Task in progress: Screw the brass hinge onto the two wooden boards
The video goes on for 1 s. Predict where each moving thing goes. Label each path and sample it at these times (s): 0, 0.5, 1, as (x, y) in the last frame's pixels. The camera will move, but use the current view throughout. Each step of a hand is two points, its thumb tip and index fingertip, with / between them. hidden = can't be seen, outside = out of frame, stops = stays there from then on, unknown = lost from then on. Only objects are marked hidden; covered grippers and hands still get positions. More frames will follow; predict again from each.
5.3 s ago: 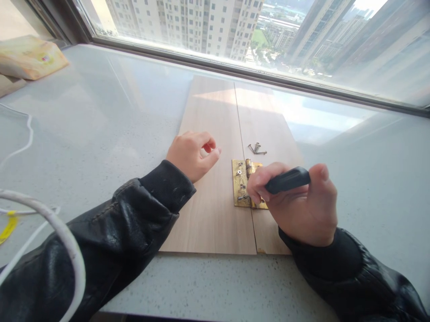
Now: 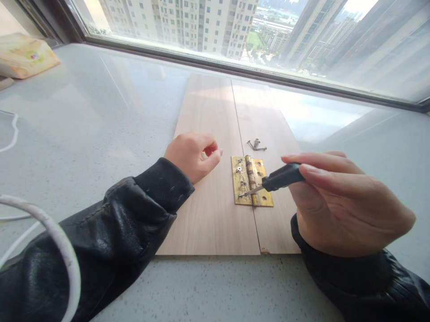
right hand: (282, 182)/(297, 171) (281, 185)/(302, 171) (285, 191)/(291, 160)

